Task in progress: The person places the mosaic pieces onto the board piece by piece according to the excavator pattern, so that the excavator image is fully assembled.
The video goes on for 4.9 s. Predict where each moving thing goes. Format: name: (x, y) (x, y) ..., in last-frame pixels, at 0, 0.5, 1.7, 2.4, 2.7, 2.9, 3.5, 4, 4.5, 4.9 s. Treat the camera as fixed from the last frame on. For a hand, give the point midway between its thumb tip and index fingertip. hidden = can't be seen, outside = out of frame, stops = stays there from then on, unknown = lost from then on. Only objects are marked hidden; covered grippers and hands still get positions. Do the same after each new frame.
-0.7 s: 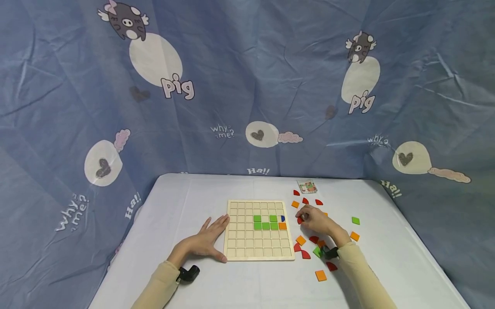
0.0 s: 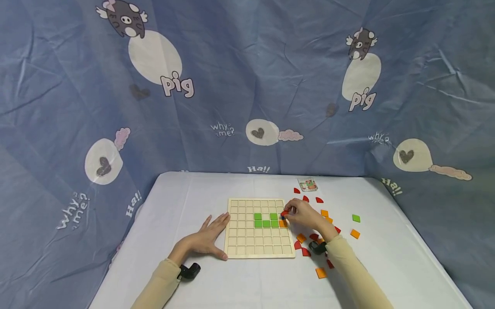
red quarter-circle tile: (285, 213) (265, 217) stops
red quarter-circle tile: (306, 198) (306, 198) (306, 198) (305, 199) (306, 199) (305, 199) (304, 202) (304, 202) (278, 214) (261, 229)
right hand: (280, 215) (260, 217) (263, 212) (299, 199) (299, 201) (300, 201) (300, 203) (300, 203) (273, 215) (256, 230)

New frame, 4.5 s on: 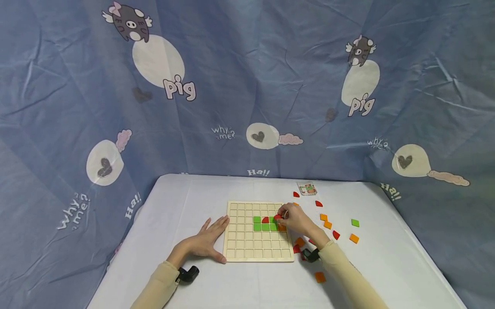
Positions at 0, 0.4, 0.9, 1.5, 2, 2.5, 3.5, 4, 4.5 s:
red quarter-circle tile: (278, 217) (260, 232) (258, 236) stops
orange square tile: (295, 206) (295, 206) (295, 206) (295, 206) (295, 206) (295, 206) (272, 227) (266, 235) (266, 236)
right hand: (273, 218) (256, 233) (252, 237) (256, 232) (286, 205) (289, 207) (267, 229) (261, 236) (261, 236)

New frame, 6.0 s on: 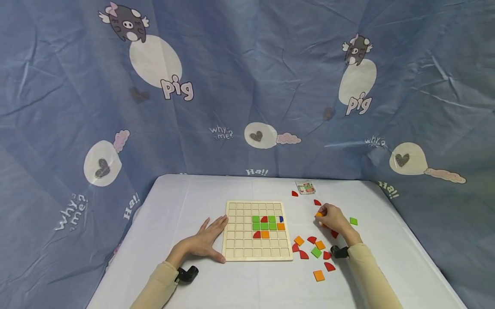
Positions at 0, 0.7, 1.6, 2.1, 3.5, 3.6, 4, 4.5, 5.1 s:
orange square tile: (319, 215) (277, 231) (273, 235) stops
red quarter-circle tile: (317, 203) (317, 203) (317, 203) hidden (315, 203) (313, 204) (296, 216) (283, 233) (281, 234)
right hand: (312, 216) (272, 232) (267, 236) (292, 205) (308, 206) (306, 207) (289, 218) (277, 234) (276, 236)

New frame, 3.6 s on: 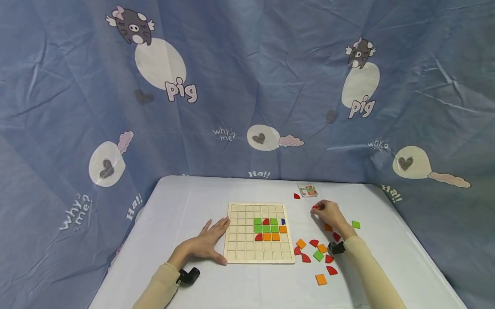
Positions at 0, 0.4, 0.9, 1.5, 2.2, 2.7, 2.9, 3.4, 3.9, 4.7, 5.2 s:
red quarter-circle tile: (316, 207) (298, 218) (285, 235) stops
red quarter-circle tile: (297, 197) (297, 197) (297, 197) (297, 197) (297, 197) (297, 196) (296, 196) (298, 197) (298, 201) (300, 204) (296, 214)
right hand: (308, 209) (291, 220) (279, 237) (278, 238) (290, 207) (294, 199) (292, 197) (292, 199) (294, 200) (293, 205) (289, 216)

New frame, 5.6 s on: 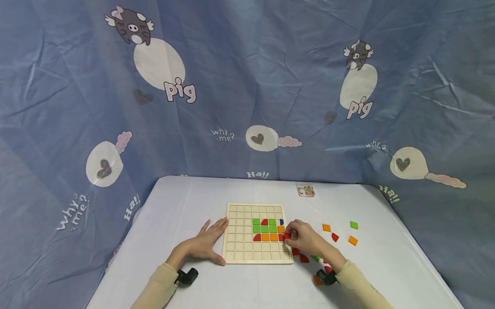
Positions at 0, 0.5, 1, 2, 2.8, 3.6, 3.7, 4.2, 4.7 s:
red quarter-circle tile: (287, 236) (284, 245) stops
orange square tile: (353, 241) (353, 241) (353, 241) (353, 241) (353, 241) (343, 236) (337, 234) (294, 237) (275, 246)
right hand: (281, 238) (277, 246) (279, 246) (280, 243) (346, 241) (338, 239) (331, 237) (290, 239) (270, 247)

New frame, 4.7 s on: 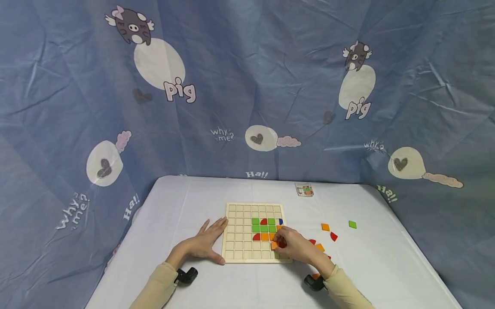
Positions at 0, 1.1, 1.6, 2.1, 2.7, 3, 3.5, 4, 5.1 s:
orange square tile: (325, 227) (325, 227) (325, 227) (326, 226) (313, 226) (291, 231) (265, 245) stops
right hand: (270, 246) (280, 234) (316, 226) (318, 227) (307, 227) (285, 232) (259, 245) (259, 245) (318, 235)

